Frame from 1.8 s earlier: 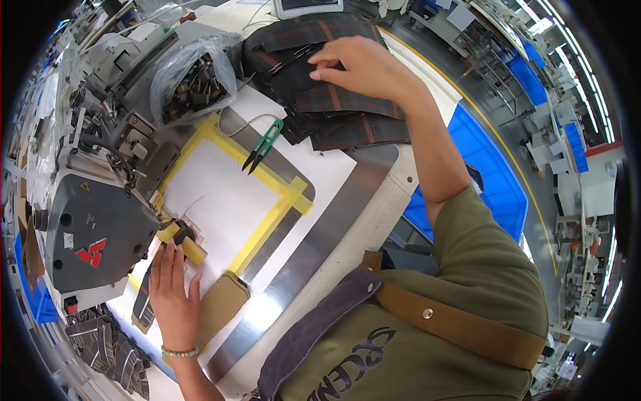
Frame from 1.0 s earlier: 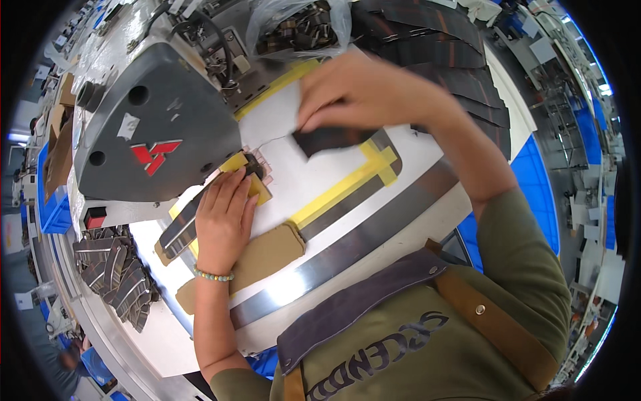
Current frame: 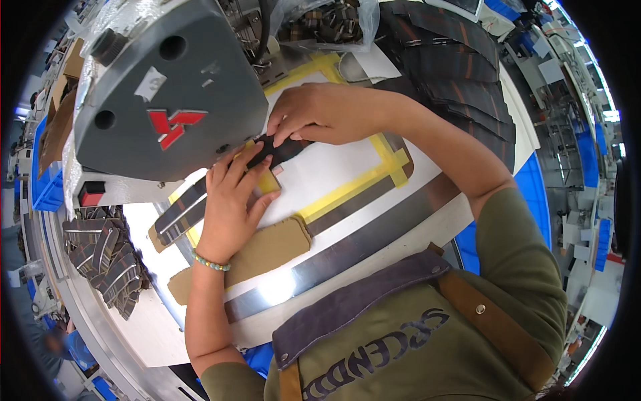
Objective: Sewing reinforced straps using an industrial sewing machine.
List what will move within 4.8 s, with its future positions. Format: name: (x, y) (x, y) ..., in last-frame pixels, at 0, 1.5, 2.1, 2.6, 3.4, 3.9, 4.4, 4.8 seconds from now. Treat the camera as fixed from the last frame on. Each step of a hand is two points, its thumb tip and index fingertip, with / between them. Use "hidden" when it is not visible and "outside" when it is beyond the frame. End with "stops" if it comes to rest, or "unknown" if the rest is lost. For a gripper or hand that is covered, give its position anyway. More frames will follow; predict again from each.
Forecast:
dark plaid fabric strip: (335, 115) (353, 104) (340, 97) (338, 86) (353, 106) (347, 108) stops
striped zipper panel with tan lining: (188, 213) (188, 207) (182, 200) (177, 197) (189, 209) (191, 205) stops
left hand: (269, 197)/(266, 161) (257, 195)/(251, 160) (239, 179)/(244, 148) (227, 160)/(222, 152) (237, 166)/(239, 164) (250, 153)/(246, 165) (267, 188)/(261, 161) (260, 181)/(260, 160)
right hand: (299, 143)/(278, 146) (301, 159)/(277, 167) (292, 152)/(270, 153) (284, 136)/(272, 126) (297, 140)/(282, 116) (304, 165)/(277, 167) (305, 166)/(276, 166) (300, 163)/(270, 153)

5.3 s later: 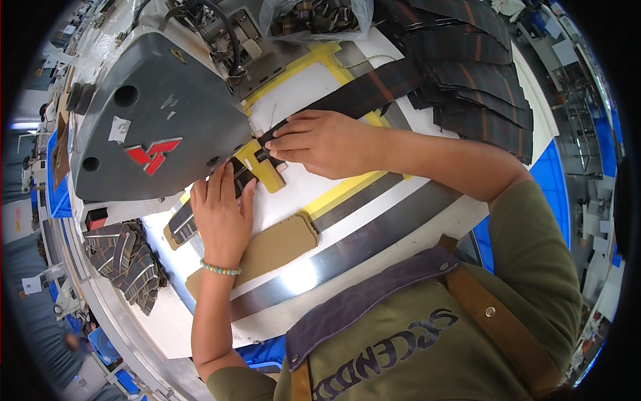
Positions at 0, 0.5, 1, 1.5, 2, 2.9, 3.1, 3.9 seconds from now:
dark plaid fabric strip: (343, 102) (343, 102) (342, 100) (329, 80) (329, 78) (339, 89) stops
striped zipper panel with tan lining: (199, 209) (198, 209) (198, 207) (185, 203) (182, 204) (190, 206) stops
left hand: (251, 184)/(229, 156) (257, 190)/(245, 155) (257, 188)/(244, 154) (238, 168)/(232, 146) (230, 163)/(230, 145) (232, 178)/(237, 149) (235, 176)/(236, 150) (243, 177)/(235, 149)
right hand: (302, 159)/(273, 152) (301, 160)/(275, 154) (300, 159)/(274, 151) (286, 138)/(262, 131) (283, 136)/(260, 134) (287, 142)/(267, 140) (288, 143)/(268, 139) (285, 144)/(266, 134)

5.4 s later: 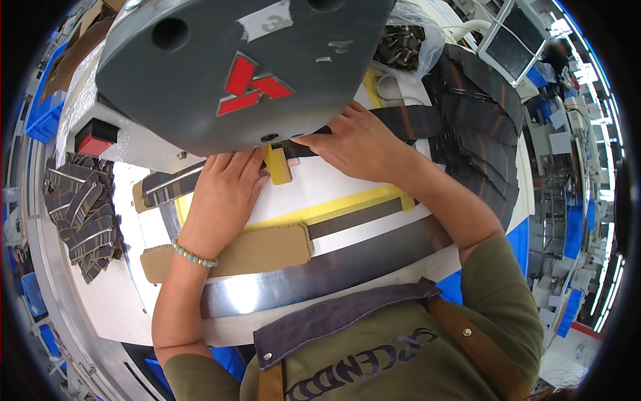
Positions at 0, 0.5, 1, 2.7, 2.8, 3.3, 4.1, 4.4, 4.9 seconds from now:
dark plaid fabric strip: (379, 123) (379, 120) (381, 117) (379, 124) (380, 123) (379, 123) (369, 132) (301, 235) (356, 270)
striped zipper panel with tan lining: (190, 180) (189, 178) (190, 177) (188, 177) (189, 177) (185, 175) (183, 197) (214, 265) (221, 274)
left hand: (259, 179)/(259, 145) (259, 179)/(259, 145) (259, 177)/(257, 143) (235, 183)/(238, 155) (235, 181)/(237, 154) (228, 180)/(236, 151) (233, 176)/(235, 150) (249, 247)/(258, 217) (284, 262)/(298, 235)
right hand: (318, 150)/(299, 139) (319, 147)/(301, 136) (319, 145)/(300, 133) (319, 149)/(299, 138) (318, 150)/(300, 139) (314, 154)/(296, 136) (299, 161)/(295, 151) (317, 235)/(320, 227) (414, 149)/(406, 140)

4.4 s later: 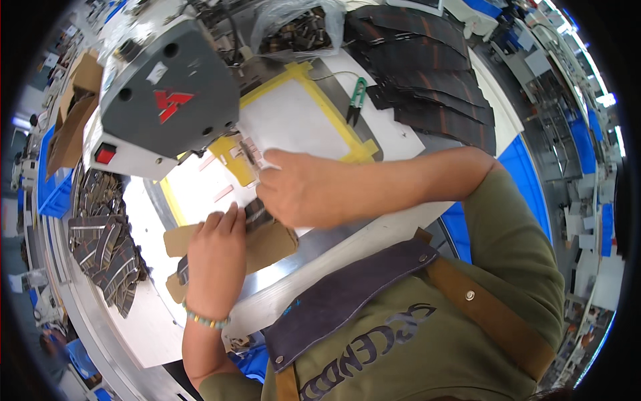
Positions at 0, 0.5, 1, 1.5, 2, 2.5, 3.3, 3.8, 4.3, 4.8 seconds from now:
dark plaid fabric strip: (275, 208) (329, 223) (325, 221) (259, 214) outside (58, 279) (151, 249) stops
striped zipper panel with tan lining: (210, 249) (212, 250) (202, 241) (172, 228) (190, 296) (214, 241) (202, 220) (200, 200) (205, 194) (206, 190)
green thread snips: (357, 101) (355, 107) (349, 103) (342, 98) (335, 93) stops
left hand: (238, 231)/(239, 204) (263, 230)/(266, 204) (248, 229)/(265, 197) (201, 228)/(205, 195) (99, 386)/(82, 377) (59, 292)/(67, 276) (218, 210)/(214, 202) (208, 174)/(206, 171) (213, 172)/(211, 172) (214, 171)/(207, 172)
right hand: (286, 202)/(286, 195) (358, 107)/(348, 103) (261, 185)/(253, 178) (281, 150)/(285, 140) (160, 243)/(175, 283) (280, 213)/(276, 209) (246, 185)/(236, 181) (277, 118)/(274, 102) (266, 122)/(263, 120) (272, 165)/(253, 161)

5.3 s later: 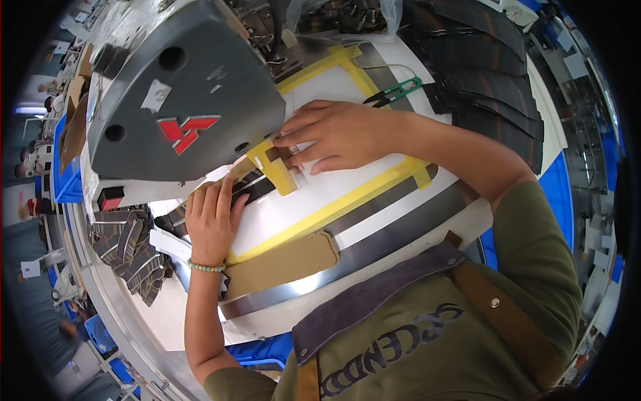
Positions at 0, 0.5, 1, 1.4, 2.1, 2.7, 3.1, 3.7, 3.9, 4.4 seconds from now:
dark plaid fabric strip: (172, 249) (171, 249) (176, 246) (179, 248) (189, 251) (188, 250) (188, 249) (188, 251) stops
left hand: (241, 194)/(228, 171) (216, 175)/(212, 170) (237, 173)/(232, 168) (240, 169)/(236, 163) (256, 199)/(246, 178) (258, 202)/(245, 176) stops
right hand: (315, 174)/(292, 164) (317, 173)/(292, 165) (318, 161)/(295, 155) (317, 165)/(295, 163) (316, 167)/(296, 163) (314, 167)/(295, 160) (316, 163)/(298, 153) (315, 168)/(294, 155) (315, 169)/(294, 155) (340, 22)/(335, 9)

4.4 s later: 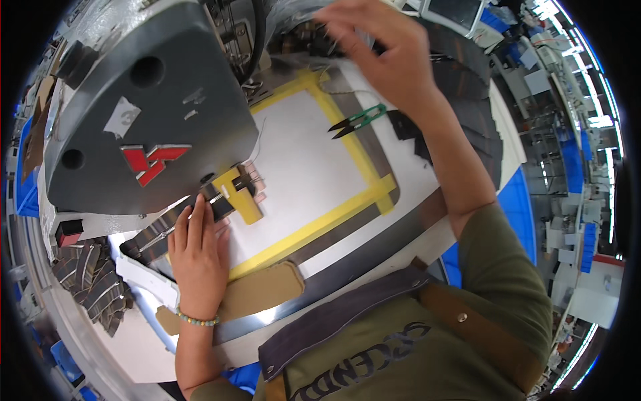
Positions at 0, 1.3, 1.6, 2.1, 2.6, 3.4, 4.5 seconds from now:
striped zipper panel with tan lining: (185, 216) (183, 230) (183, 230) (183, 230) (179, 227) (181, 221) (177, 210)
small dark fabric tab: hidden (264, 209) (252, 236) (241, 221) (242, 184) (247, 179) (246, 161)
small dark fabric tab: hidden (260, 173) (257, 164) (266, 144) (266, 144) (267, 140) hidden
left hand: (220, 232)/(205, 203) (261, 218)/(258, 195) (244, 228)/(245, 224) (224, 214)/(233, 211) (231, 226)/(222, 207) (244, 222)/(238, 185) (242, 202)/(233, 167)
right hand: (320, 46)/(316, 31) (285, 203)/(258, 186) (286, 197)/(269, 189) (286, 219)/(270, 213) (274, 190)/(263, 185) (273, 184)/(267, 177) (265, 161)/(251, 129)

